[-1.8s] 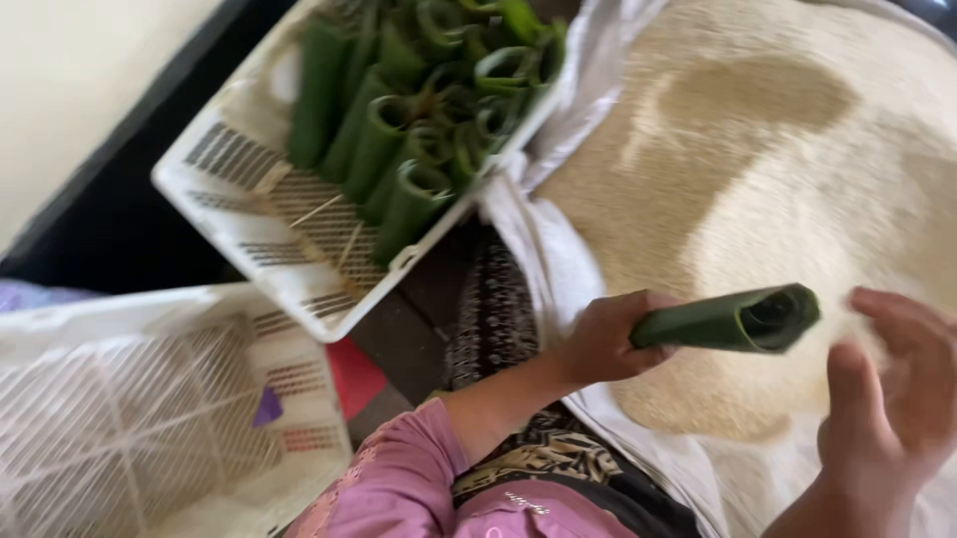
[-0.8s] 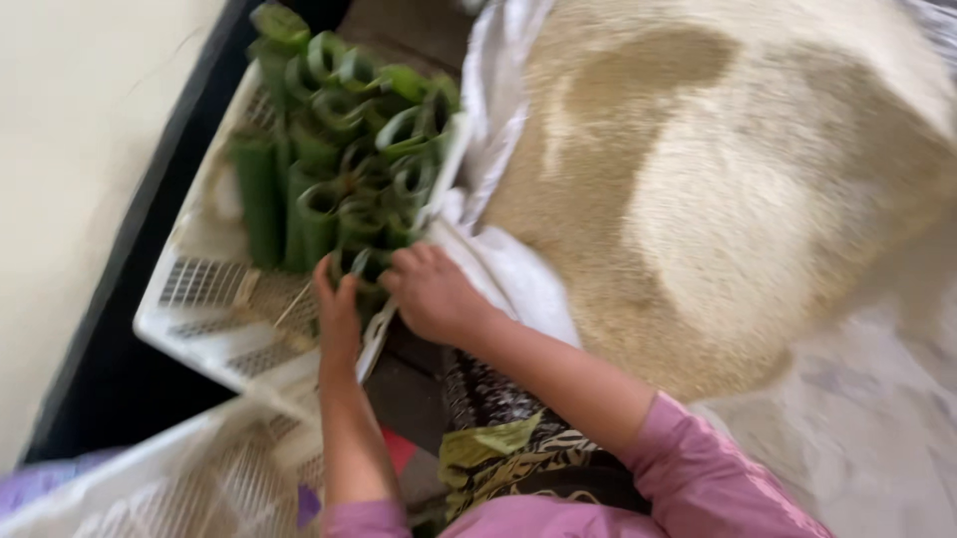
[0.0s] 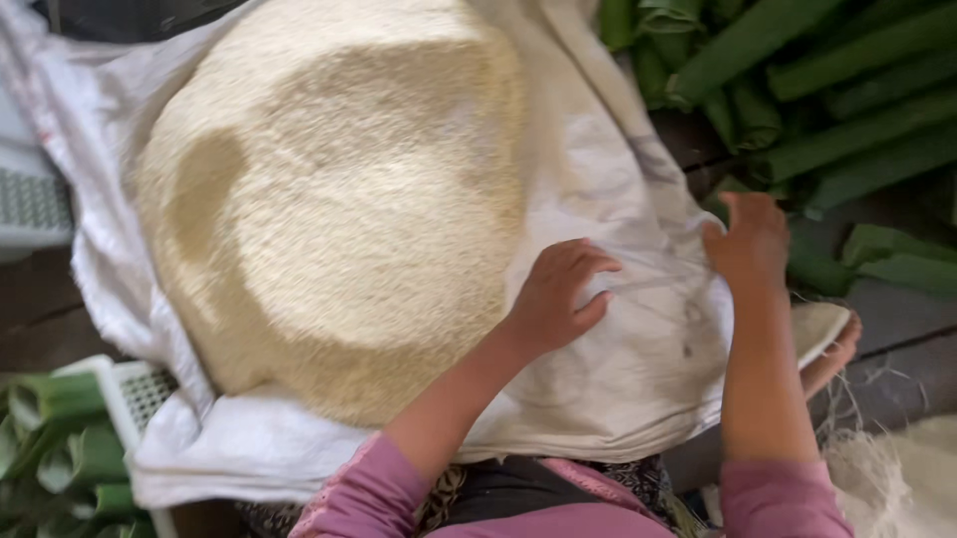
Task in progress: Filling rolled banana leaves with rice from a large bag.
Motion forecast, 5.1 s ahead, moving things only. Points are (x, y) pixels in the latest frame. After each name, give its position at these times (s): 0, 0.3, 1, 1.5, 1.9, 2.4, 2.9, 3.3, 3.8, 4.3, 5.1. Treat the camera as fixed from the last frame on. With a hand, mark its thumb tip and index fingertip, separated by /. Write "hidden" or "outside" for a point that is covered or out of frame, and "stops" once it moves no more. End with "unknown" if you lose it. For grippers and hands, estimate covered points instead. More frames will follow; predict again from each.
rolled banana leaf tube: (728, 199) (757, 217) (369, 327) (399, 331) (396, 319) (398, 335) (233, 533) outside outside stops
left hand: (605, 295)/(615, 270) (692, 290)/(702, 270) (415, 387)/(426, 345) (424, 366)/(370, 339) (430, 351)/(377, 325) (432, 354)/(382, 324) (307, 478)/(269, 458) outside outside (566, 304)/(574, 271) (658, 310)/(672, 269)
right hand: (706, 221)/(724, 198) (771, 252)/(778, 227) (458, 94)/(456, 86) (416, 180)/(401, 199) (357, 152)/(312, 183) (286, 253)/(301, 295) (447, 262)/(469, 266) (403, 301)/(400, 277) (440, 308)/(435, 283) (650, 222)/(658, 204) (742, 238)/(764, 234)

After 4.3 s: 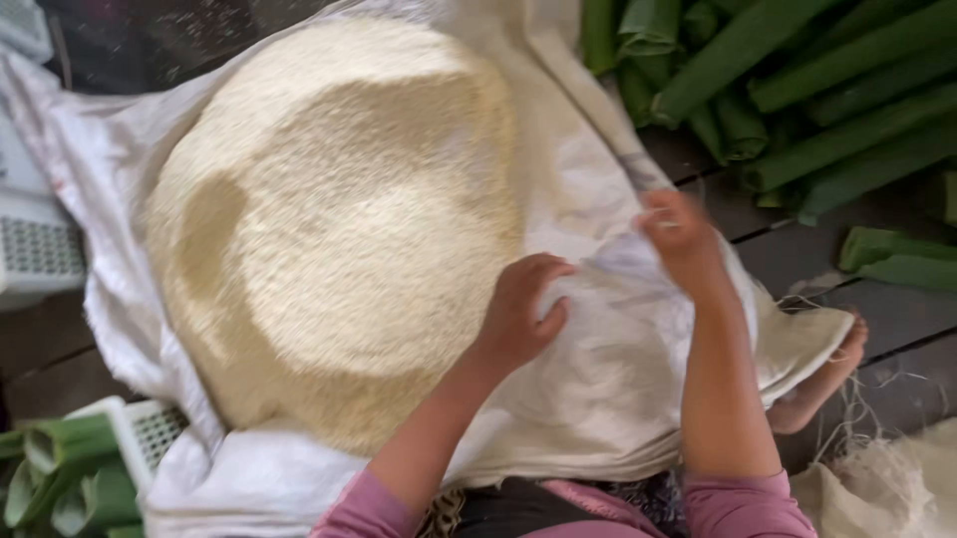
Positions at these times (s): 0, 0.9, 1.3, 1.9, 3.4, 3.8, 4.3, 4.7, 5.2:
rolled banana leaf tube: hidden (790, 200) (541, 278) (458, 239) (383, 356) (389, 358) (207, 464) outside outside
left hand: (563, 301)/(568, 268) (654, 303)/(664, 262) (519, 241)/(542, 224) (476, 229)/(497, 219) (411, 385)/(355, 359) (413, 386)/(359, 356) (346, 412)/(242, 421) outside outside
right hand: (641, 219)/(649, 201) (733, 230)/(755, 225) (551, 312)/(515, 300) (608, 227)/(615, 203) (297, 246)/(253, 266) (254, 319)/(254, 346) (232, 489)/(234, 470) outside outside

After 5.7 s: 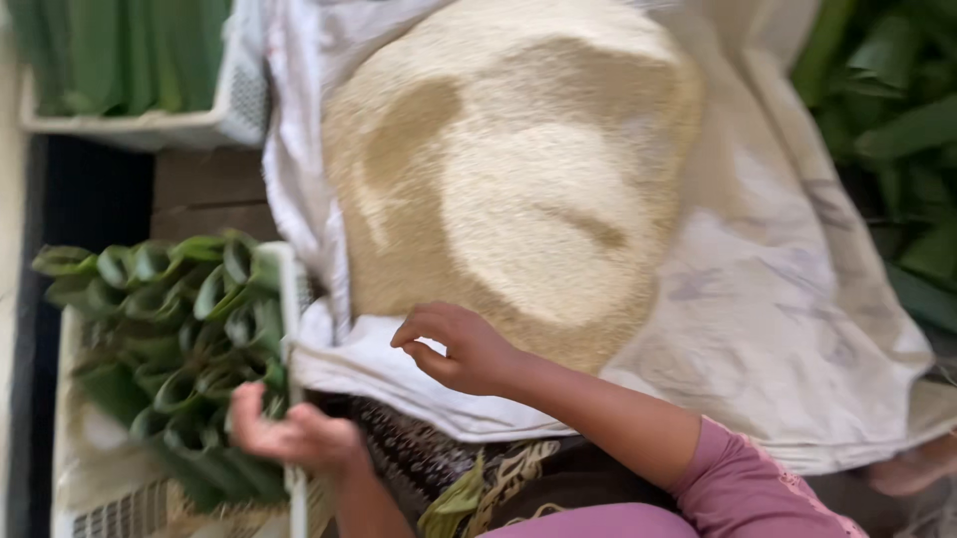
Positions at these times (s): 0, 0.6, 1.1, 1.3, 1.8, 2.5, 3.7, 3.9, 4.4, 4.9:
rolled banana leaf tube: hidden (871, 312) outside (934, 314) (527, 296) (514, 295) (257, 457) (68, 521) (136, 460) (126, 469)
left hand: (305, 413)/(253, 390) (779, 337)/(798, 292) (801, 333)/(822, 291) (828, 334)/(860, 259) (553, 325)/(504, 274) (533, 333)/(488, 288) (312, 422)/(283, 401) (128, 501)/(85, 522) (164, 421)/(121, 446) (441, 310)/(419, 287)
right hand: (405, 346)/(401, 345) (940, 324)/(915, 348) outside outside (633, 186)/(620, 190) (576, 129)/(524, 146) (285, 476)/(228, 380) outside/(106, 493) (267, 451)/(226, 414) (478, 305)/(468, 295)

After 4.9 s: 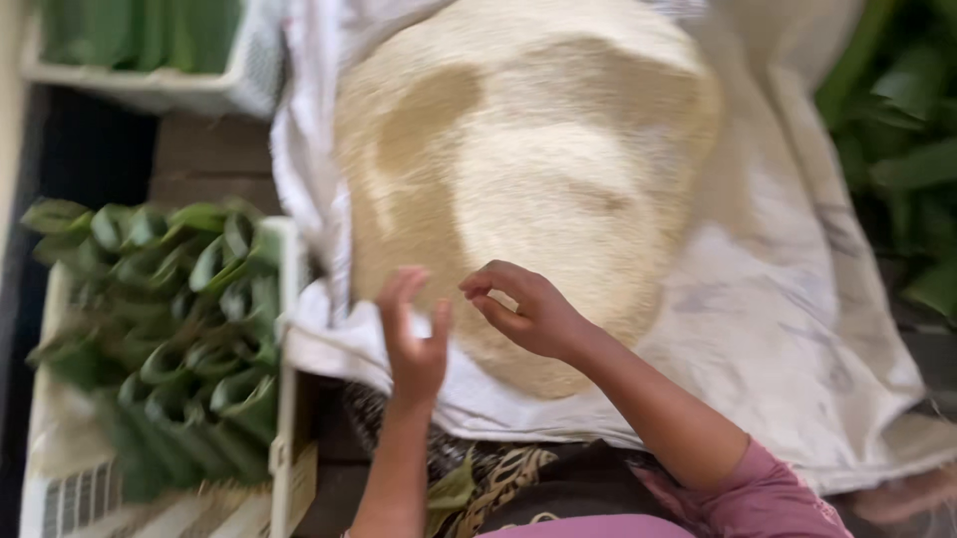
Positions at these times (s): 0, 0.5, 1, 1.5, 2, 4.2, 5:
rolled banana leaf tube: (932, 276) (932, 276) (910, 277) (865, 316) (507, 282) (350, 346) (231, 401)
left hand: (439, 302)/(419, 278) (759, 311)/(779, 290) (774, 354)/(788, 332) (828, 290)/(870, 270) (514, 312)/(476, 267) (395, 323)/(367, 312) (294, 378)/(221, 381)
right hand: (476, 300)/(466, 289) (821, 273)/(855, 271) (884, 309)/(886, 313) (907, 372)/(910, 365) (657, 160)/(634, 174) (430, 324)/(418, 310) (299, 395)/(268, 383)

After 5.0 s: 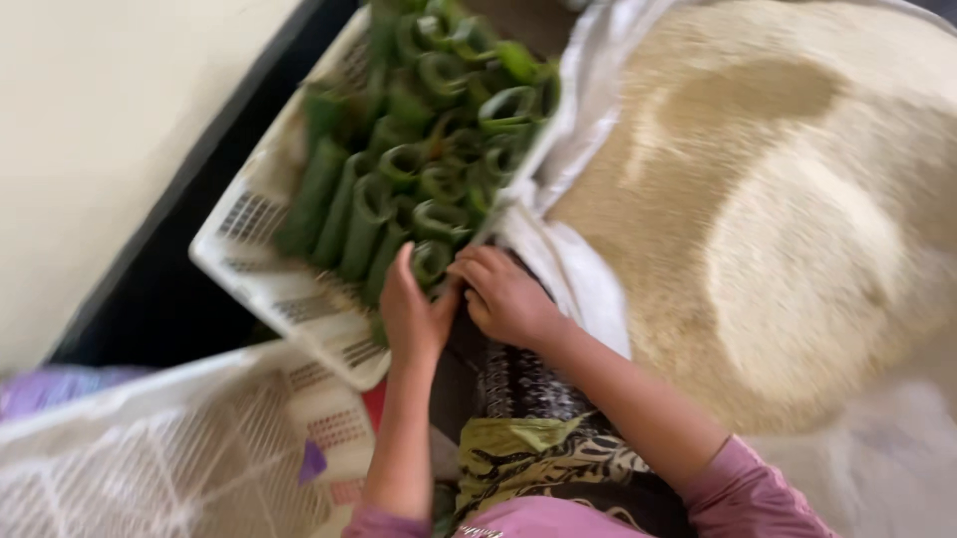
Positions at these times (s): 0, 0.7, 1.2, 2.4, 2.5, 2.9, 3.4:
rolled banana leaf tube: (426, 269) (405, 284) stops
rolled banana leaf tube: hidden hidden outside (704, 273) (687, 266) (708, 295) (722, 310)
left hand: (459, 278)/(408, 242) (812, 387)/(836, 368) outside (691, 315)/(669, 259) (678, 313)/(655, 258) (687, 330)/(671, 271) (692, 342)/(689, 286)
right hand: (468, 298)/(452, 271) (890, 418)/(886, 402) outside (848, 301)/(837, 305) (833, 295)/(825, 301) (843, 246)/(801, 214) outside/(936, 211)

